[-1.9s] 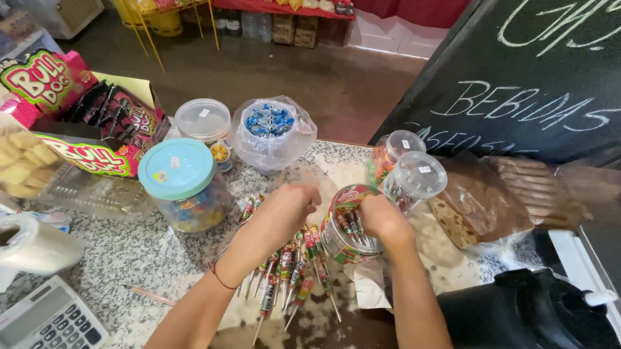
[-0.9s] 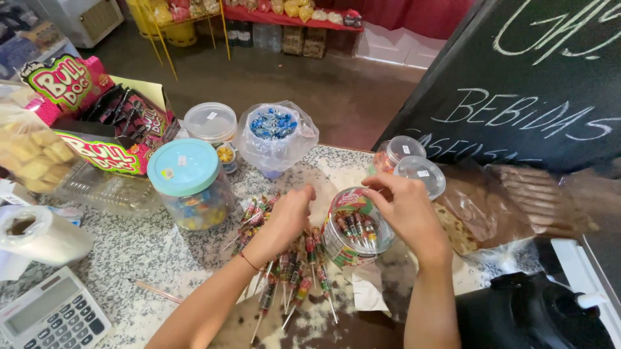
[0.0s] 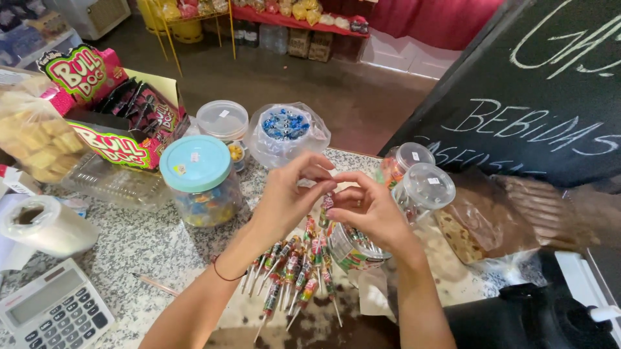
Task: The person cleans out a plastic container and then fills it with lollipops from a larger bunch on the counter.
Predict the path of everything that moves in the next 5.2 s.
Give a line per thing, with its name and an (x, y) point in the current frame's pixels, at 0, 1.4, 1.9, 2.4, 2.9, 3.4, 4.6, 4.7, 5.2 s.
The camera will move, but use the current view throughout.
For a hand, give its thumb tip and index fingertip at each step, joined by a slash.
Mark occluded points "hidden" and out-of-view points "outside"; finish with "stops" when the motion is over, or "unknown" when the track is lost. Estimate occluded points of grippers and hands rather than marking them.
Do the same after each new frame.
red and green wrapped lollipop: hidden hidden hidden (346, 171) (367, 177) (356, 207) hidden hidden hidden
red and green wrapped lollipop: (316, 252) (316, 252) (316, 252) (316, 252) (316, 252) hidden (321, 245) (321, 236) (338, 198)
left hand: (335, 186)/(335, 165) (308, 247)/(313, 231) (300, 231)/(307, 219) (333, 182)/(331, 165) (357, 191)/(347, 176) (322, 245)/(312, 234) (308, 232)/(309, 235) (309, 220)/(311, 224) (335, 182)/(339, 180)
right hand: (330, 217)/(333, 177) (353, 239)/(350, 241) (353, 240)/(350, 243) (363, 179)/(358, 172) (364, 181)/(363, 160) (348, 222)/(354, 208) (365, 197)/(351, 199) (352, 199)/(336, 201) (332, 217)/(323, 189)

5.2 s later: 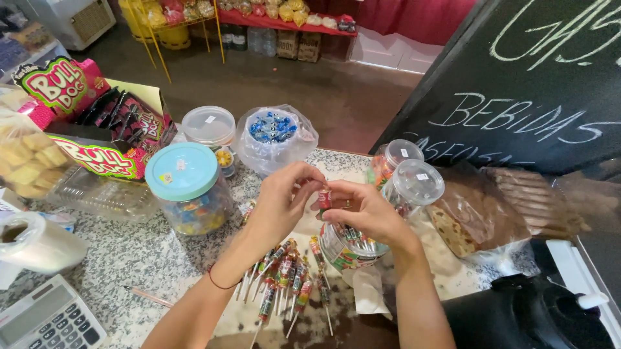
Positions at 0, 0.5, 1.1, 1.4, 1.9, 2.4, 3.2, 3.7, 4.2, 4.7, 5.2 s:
red and green wrapped lollipop: (324, 199) (369, 180) (345, 218) (346, 220) (348, 226) hidden hidden hidden hidden hidden hidden
wrapped lollipop: (316, 249) (316, 249) (316, 249) (316, 249) (312, 249) (308, 217) (353, 212) (353, 217) hidden hidden hidden
red and green wrapped lollipop: hidden hidden hidden hidden hidden hidden hidden hidden (314, 215) (323, 198) (345, 214)
left hand: (321, 183)/(325, 181) (314, 190)/(316, 184) (314, 249)/(313, 234) (314, 248)/(310, 239) (298, 265)/(301, 250) (314, 228)/(322, 211) (299, 257)/(298, 243) (301, 247)/(300, 245) (324, 206)/(325, 190) (319, 190)/(320, 166) (298, 222)/(294, 217)
right hand: (320, 218)/(311, 190) (359, 193)/(366, 175) (345, 240)/(353, 221) (349, 236)/(352, 228) (352, 218)/(350, 210) (318, 234)/(320, 223) (354, 226)/(359, 221) (365, 221)/(366, 222) (350, 193)/(344, 190) (325, 216)/(334, 205) (346, 232)/(347, 226)

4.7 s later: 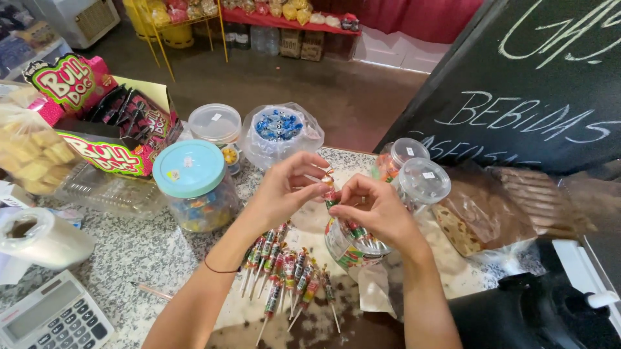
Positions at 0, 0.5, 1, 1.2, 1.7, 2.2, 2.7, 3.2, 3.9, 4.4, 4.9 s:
red and green wrapped lollipop: (331, 196) (351, 212) hidden hidden hidden hidden hidden hidden hidden hidden hidden
wrapped lollipop: hidden hidden hidden hidden hidden hidden (318, 202) (357, 187) (355, 213) (353, 223) hidden
left hand: (327, 188)/(328, 163) (304, 220)/(299, 215) (284, 222)/(279, 219) (281, 218)/(278, 217) (281, 219)/(278, 219) (283, 212)/(286, 202) (330, 190)/(321, 177) (328, 197)/(322, 174) (289, 225)/(290, 224) (290, 221)/(289, 222) (325, 196)/(325, 175)
right hand: (332, 214)/(341, 203) (351, 231)/(353, 224) (350, 233)/(346, 230) (349, 233)/(347, 227) (346, 238)/(347, 227) (352, 224)/(351, 215) (332, 209)/(326, 197) (354, 207)/(367, 196) (357, 233)/(360, 227) (359, 217)/(360, 213) (331, 206)/(332, 199)

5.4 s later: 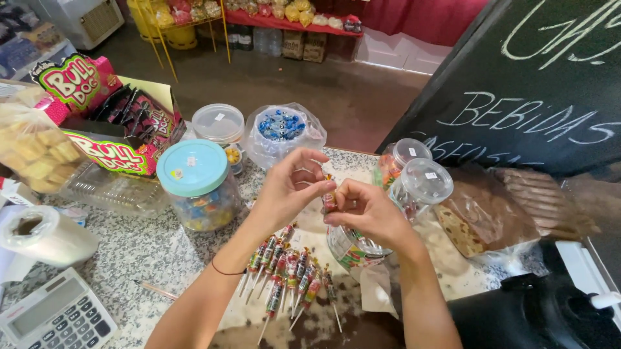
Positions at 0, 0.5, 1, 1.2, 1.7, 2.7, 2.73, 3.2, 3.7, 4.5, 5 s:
red and green wrapped lollipop: (329, 198) (368, 204) (357, 217) (355, 217) (354, 222) hidden hidden hidden hidden hidden hidden
dark wrapped lollipop: hidden hidden hidden hidden hidden (323, 208) (323, 208) (355, 180) (350, 210) hidden hidden
dark wrapped lollipop: hidden hidden (303, 284) (303, 284) (303, 284) hidden hidden hidden hidden hidden (326, 236)
left hand: (333, 187)/(328, 158) (315, 252)/(311, 242) (315, 246)/(317, 243) (317, 245)/(317, 250) (311, 245)/(311, 248) (322, 194)/(322, 192) (322, 194)/(322, 191) (308, 213)/(304, 208) (318, 277)/(322, 254) (308, 245)/(306, 248) (328, 220)/(335, 224)
right hand: (325, 222)/(338, 208) (367, 226)/(374, 219) (361, 230)/(366, 222) (360, 234)/(364, 222) (363, 230)/(364, 230) (320, 228)/(319, 182) (319, 227)/(318, 182) (351, 193)/(356, 158) (343, 231)/(348, 211) (351, 233)/(356, 229) (342, 199)/(335, 198)

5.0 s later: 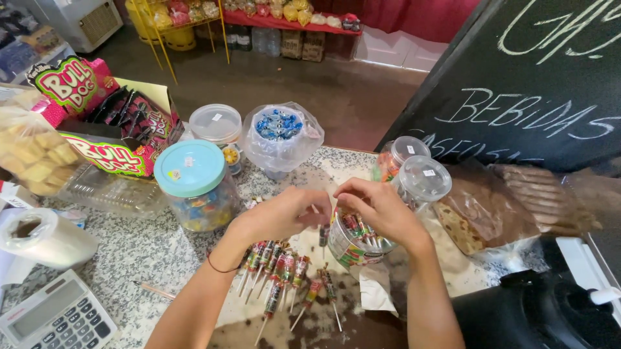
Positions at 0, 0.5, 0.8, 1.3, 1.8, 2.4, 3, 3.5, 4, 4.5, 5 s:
dark wrapped lollipop: (323, 236) (319, 204) (348, 182) (365, 211) hidden hidden hidden hidden hidden hidden hidden
pink and yellow wrapped lollipop: (313, 291) (313, 291) (313, 291) (313, 291) (312, 295) (320, 249) (322, 194) (359, 208) (352, 216) hidden hidden
dark wrapped lollipop: (329, 287) (329, 287) (329, 287) (329, 287) (329, 287) (329, 287) (329, 287) (329, 287) (329, 287) (325, 285) (331, 273)
left hand: (325, 219)/(333, 223) (318, 182)/(321, 183) (322, 176)/(322, 171) (317, 257)/(324, 265) (324, 262)/(329, 261) (325, 240)/(331, 245) (326, 190)/(329, 181) (321, 242)/(316, 236) (325, 263)/(322, 274) (314, 257)/(322, 265) (328, 283)/(329, 273)
right hand: (338, 198)/(331, 197) (319, 224)/(314, 186) (336, 199)/(340, 173) (360, 220)/(377, 216) (387, 216)/(376, 217) (338, 204)/(331, 206) (327, 225)/(318, 194) (355, 226)/(359, 212) (354, 229)/(359, 227) (359, 213)/(361, 206) (349, 210)/(350, 205)

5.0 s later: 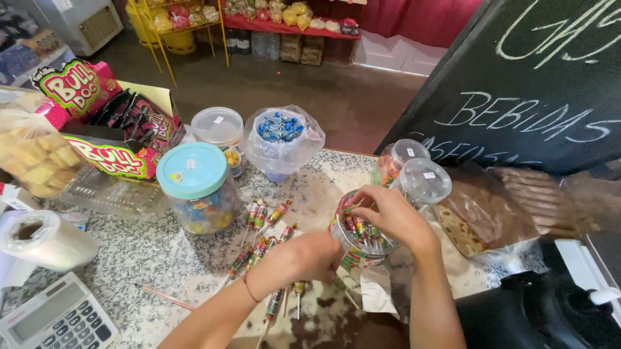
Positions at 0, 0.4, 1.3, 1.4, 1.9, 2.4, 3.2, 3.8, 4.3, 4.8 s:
dark wrapped lollipop: (333, 274) (330, 192) (351, 210) (347, 214) hidden hidden hidden hidden hidden hidden
orange and yellow wrapped lollipop: (278, 212) hidden hidden hidden hidden (322, 195) (361, 185) (350, 215) (355, 218) hidden
dark wrapped lollipop: (287, 234) (287, 234) (287, 234) (287, 234) (287, 234) (287, 234) hidden hidden (314, 188) (325, 195)
left hand: (330, 284)/(331, 274) (338, 205)/(342, 188) (290, 218)/(290, 217) (291, 217)/(291, 215) (289, 219)/(290, 211) (322, 191)/(327, 171) (317, 206)/(315, 206) (296, 225)/(294, 228) (316, 201)/(316, 184) (323, 192)/(330, 164)
right hand: (350, 211)/(351, 207) (340, 203)/(329, 193) (346, 229)/(354, 212) (343, 233)/(348, 219) (345, 222)/(355, 223) (332, 208)/(334, 192) (353, 203)/(364, 195) (351, 236)/(351, 234) (357, 193)/(355, 188) (325, 215)/(335, 202)

